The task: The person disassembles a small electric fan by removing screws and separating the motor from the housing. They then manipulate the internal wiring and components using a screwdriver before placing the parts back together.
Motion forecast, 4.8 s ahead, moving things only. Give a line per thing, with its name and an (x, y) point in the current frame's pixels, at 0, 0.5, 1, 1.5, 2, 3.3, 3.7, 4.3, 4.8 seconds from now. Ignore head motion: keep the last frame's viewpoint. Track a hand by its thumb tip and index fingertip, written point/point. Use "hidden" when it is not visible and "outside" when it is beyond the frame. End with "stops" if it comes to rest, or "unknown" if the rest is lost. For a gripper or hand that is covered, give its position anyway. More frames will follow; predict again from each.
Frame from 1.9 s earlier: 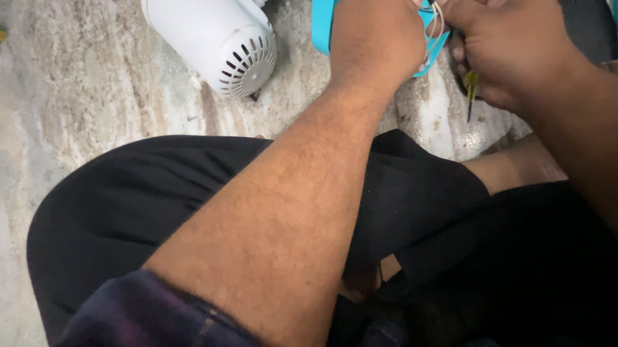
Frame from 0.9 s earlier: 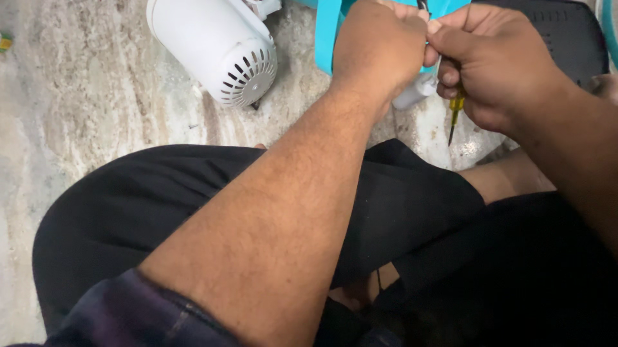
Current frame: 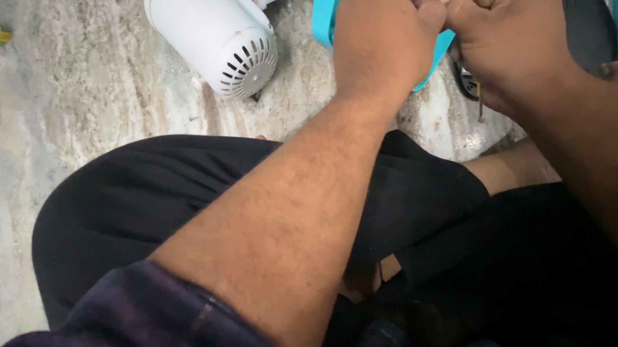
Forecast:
yellow-handled screwdriver: (480, 89) (475, 71) (481, 9) (469, 20) (485, 11) (469, 74) (478, 66) (489, 74) (477, 82)
white cylindrical capacitor: hidden hidden hidden hidden hidden (477, 15) (491, 3) (462, 39) (451, 47)
left hand: outside/(417, 18) outside/(419, 15) (422, 7)/(421, 16) (435, 12)/(436, 5) outside/(428, 24) (412, 6)/(408, 8) (404, 8)/(409, 1) (401, 6)/(401, 7) (410, 10)/(407, 18)
right hand: (444, 9)/(447, 36) (440, 11)/(441, 26) (455, 6)/(465, 26) (453, 3)/(460, 29) (458, 9)/(468, 27) outside/(458, 14) outside (441, 3)/(433, 23) (444, 11)/(436, 18)

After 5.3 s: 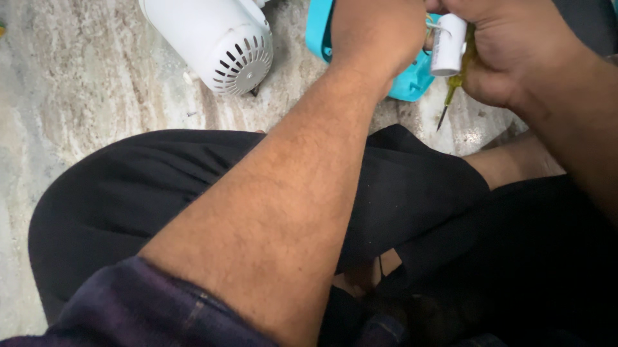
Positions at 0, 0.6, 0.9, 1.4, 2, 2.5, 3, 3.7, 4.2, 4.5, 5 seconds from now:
yellow-handled screwdriver: (458, 75) (455, 65) (454, 64) (460, 69) (469, 69) (474, 65) (483, 64) (495, 57) (485, 11) (471, 16) hidden
bundle of electrical wires: (432, 23) (439, 26) (445, 23) (436, 21) (435, 21) (437, 21) (442, 25) (452, 7) (446, 15) (442, 19) (436, 26)
left hand: (412, 8)/(415, 27) outside/(420, 12) outside/(423, 11) outside/(420, 11) (411, 1)/(415, 18) outside/(411, 12) outside/(426, 3) (447, 0)/(430, 7) (446, 4)/(427, 8) outside/(429, 8) outside/(415, 7)
right hand: outside/(436, 2) outside outside/(438, 3) outside/(437, 1) outside/(438, 13) outside/(438, 24) (448, 12)/(447, 35) (457, 18)/(459, 33) (451, 16)/(480, 28) (474, 15)/(483, 33) (478, 8)/(481, 24)

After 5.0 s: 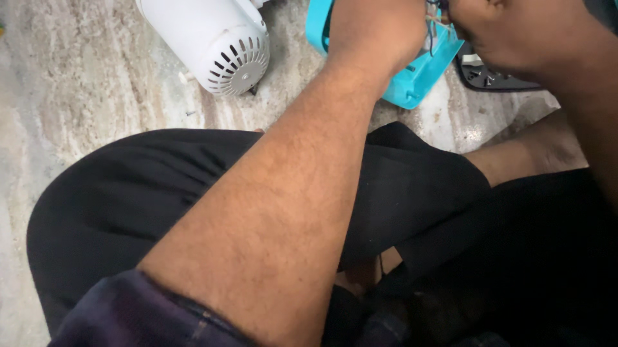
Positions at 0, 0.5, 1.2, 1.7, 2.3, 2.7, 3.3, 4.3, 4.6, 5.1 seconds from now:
yellow-handled screwdriver: hidden hidden (483, 74) (490, 82) (493, 64) (495, 52) (492, 55) (492, 58) (489, 58) (485, 61)
white cylindrical capacitor: hidden hidden hidden (410, 58) (460, 13) (469, 5) (471, 2) (471, 15) (456, 29) (465, 22)
bundle of electrical wires: (435, 21) (436, 40) (421, 25) (424, 17) (434, 9) (438, 7) (434, 8) (434, 21) hidden hidden
left hand: outside/(413, 2) (433, 8)/(426, 18) outside/(417, 8) outside/(414, 6) outside/(412, 3) outside outside/(410, 8) outside/(415, 4) outside outside
right hand: (477, 3)/(481, 19) (451, 11)/(469, 25) (427, 19)/(418, 24) (432, 46)/(426, 27) (467, 8)/outside (471, 11)/(472, 15) outside/(465, 13) outside/(446, 11) outside/(448, 20) outside/(461, 5)

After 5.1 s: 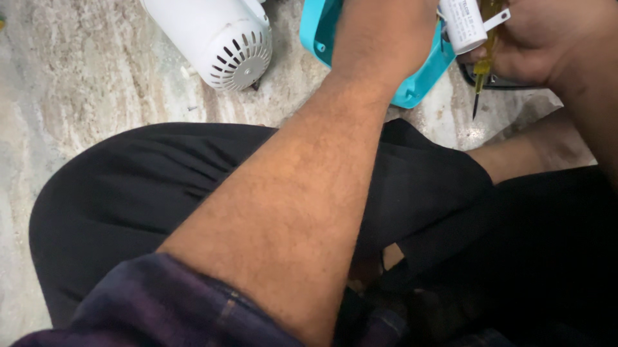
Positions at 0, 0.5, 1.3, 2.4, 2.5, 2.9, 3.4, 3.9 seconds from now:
yellow-handled screwdriver: (484, 60) (480, 55) (488, 55) hidden hidden hidden (498, 62) (476, 64)
white cylindrical capacitor: (464, 21) (463, 26) (461, 22) (451, 29) (444, 33) (437, 40) (418, 52) hidden
bundle of electrical wires: hidden hidden hidden hidden hidden hidden (448, 15) (446, 41)
right hand: outside/(460, 5) outside outside/(454, 6) (456, 10)/(449, 15) (458, 11)/(452, 12) (456, 14)/(453, 7) (468, 24)/(460, 18) outside/(458, 31)

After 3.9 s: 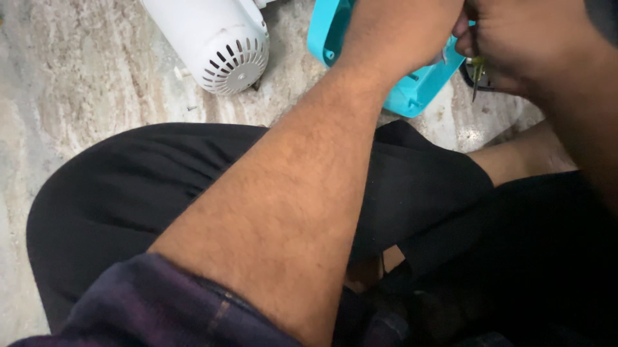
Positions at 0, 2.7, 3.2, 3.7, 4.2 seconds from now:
yellow-handled screwdriver: (478, 66) (498, 54) (503, 53) (498, 57) (496, 62)
bundle of electrical wires: (448, 42) hidden (462, 17) (453, 19) (463, 18)
left hand: outside/(446, 20) (448, 2)/(443, 8) (435, 1)/(430, 22) (425, 8)/(420, 29) unknown
right hand: outside/(460, 32) (463, 2)/(468, 33) outside/(471, 27) (461, 22)/(465, 23) (458, 8)/(459, 32)

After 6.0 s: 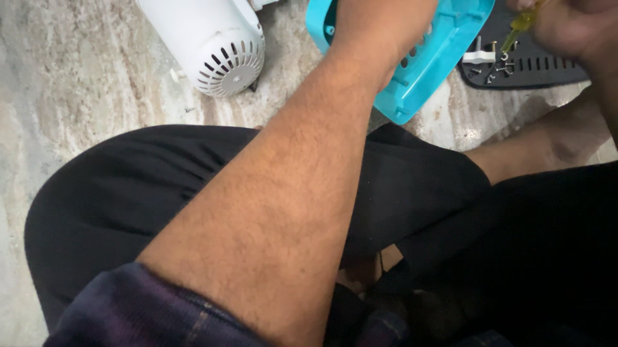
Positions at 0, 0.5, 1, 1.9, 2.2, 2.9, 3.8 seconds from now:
turquoise plastic fan base: (398, 42) (388, 45) (379, 41) (383, 40) (380, 40) stops
yellow-handled screwdriver: (519, 25) (541, 12) (527, 31) (521, 58) (496, 57) (490, 50) (501, 49)
white cylindrical capacitor: hidden hidden hidden (505, 23) (399, 82) (442, 71) (437, 65)
bundle of electrical wires: hidden hidden hidden (470, 19) (444, 13) (469, 20) (476, 32)
left hand: outside/(432, 7) (415, 1)/(408, 6) outside/(409, 13) outside outside outside outside/(420, 16)
right hand: outside outside outside outside/(479, 3) (449, 31)/(443, 30) outside/(459, 7) outside/(454, 18)

